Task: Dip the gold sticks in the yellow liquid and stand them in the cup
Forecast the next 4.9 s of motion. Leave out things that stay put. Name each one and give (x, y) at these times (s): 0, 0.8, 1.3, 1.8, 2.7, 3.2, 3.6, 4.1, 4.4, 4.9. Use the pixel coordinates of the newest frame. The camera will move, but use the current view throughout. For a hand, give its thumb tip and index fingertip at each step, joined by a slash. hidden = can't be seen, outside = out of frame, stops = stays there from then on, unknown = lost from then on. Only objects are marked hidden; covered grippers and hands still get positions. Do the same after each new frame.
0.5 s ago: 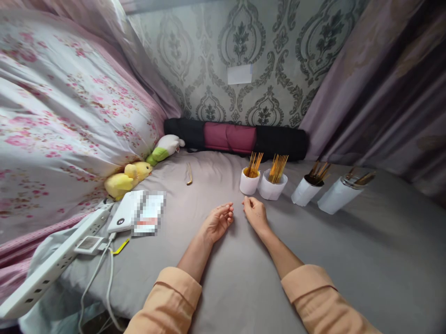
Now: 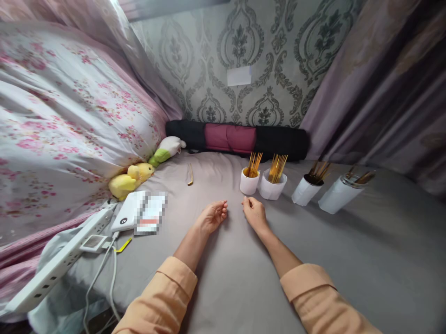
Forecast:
left hand: (226, 204)/(226, 202) (211, 188)/(208, 189) (200, 184)/(199, 184) (193, 183)/(192, 182) (192, 183)/(192, 183) unknown

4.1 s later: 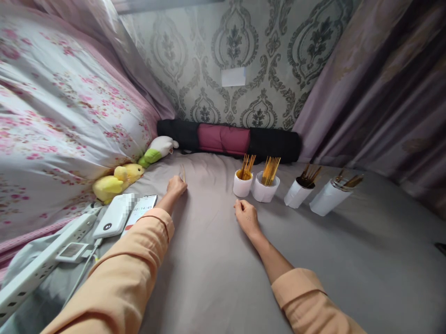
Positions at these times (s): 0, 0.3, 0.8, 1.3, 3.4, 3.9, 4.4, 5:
thin gold stick: hidden hidden hidden (183, 175) (183, 174) (186, 176) (190, 178) (198, 183)
left hand: (184, 187)/(184, 186) (183, 187)/(184, 186) (183, 187)/(184, 185) (183, 186)/(184, 185) (185, 181)/(182, 180) (191, 182)/(190, 181) (196, 185)/(196, 183) (204, 191)/(205, 189)

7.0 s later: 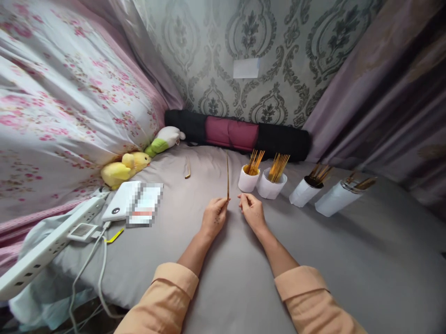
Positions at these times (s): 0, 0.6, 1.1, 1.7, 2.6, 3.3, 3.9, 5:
thin gold stick: (228, 178) (240, 190) (243, 192) (244, 192) (247, 191) (250, 191) stops
left hand: (228, 204)/(233, 199) (226, 207)/(232, 202) (227, 208)/(232, 204) (228, 208)/(232, 205) (231, 209)/(235, 205) (236, 209)/(237, 206) stops
right hand: (242, 195)/(238, 197) (241, 196)/(236, 194) (239, 197)/(236, 194) (240, 195)/(237, 195) (244, 194)/(240, 194) (246, 193)/(242, 195) (245, 195)/(242, 196) (257, 186)/(252, 187)

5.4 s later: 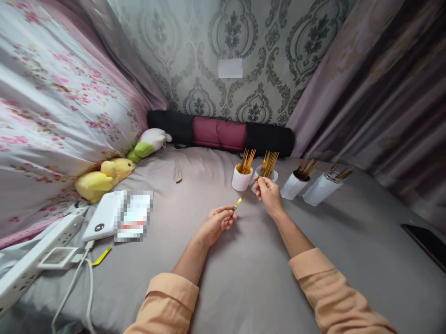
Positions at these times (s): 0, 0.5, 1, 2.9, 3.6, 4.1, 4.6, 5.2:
thin gold stick: (247, 191) (248, 192) (249, 192) hidden (255, 160) (251, 164) stops
right hand: (259, 177)/(254, 180) (264, 172)/(259, 175) (267, 171)/(263, 176) unknown

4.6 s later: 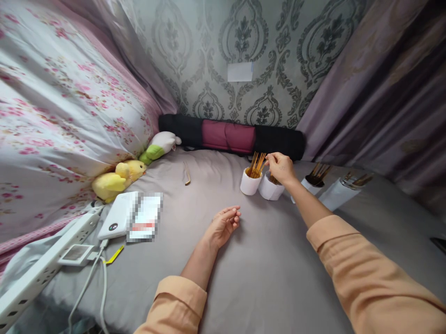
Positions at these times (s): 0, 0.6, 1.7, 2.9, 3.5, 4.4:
right hand: (269, 155)/(265, 159) (267, 157)/(264, 160) (268, 162)/(265, 161) (269, 169)/(265, 174) (257, 189)/(253, 196) (251, 198)/(245, 204)

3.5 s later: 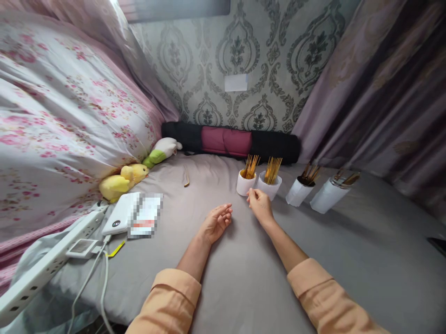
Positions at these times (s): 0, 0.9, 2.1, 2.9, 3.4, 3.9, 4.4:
left hand: (229, 206)/(231, 205) (228, 206)/(228, 205) (216, 196)/(214, 196) unknown
right hand: (251, 189)/(247, 196) (245, 198)/(240, 204) stops

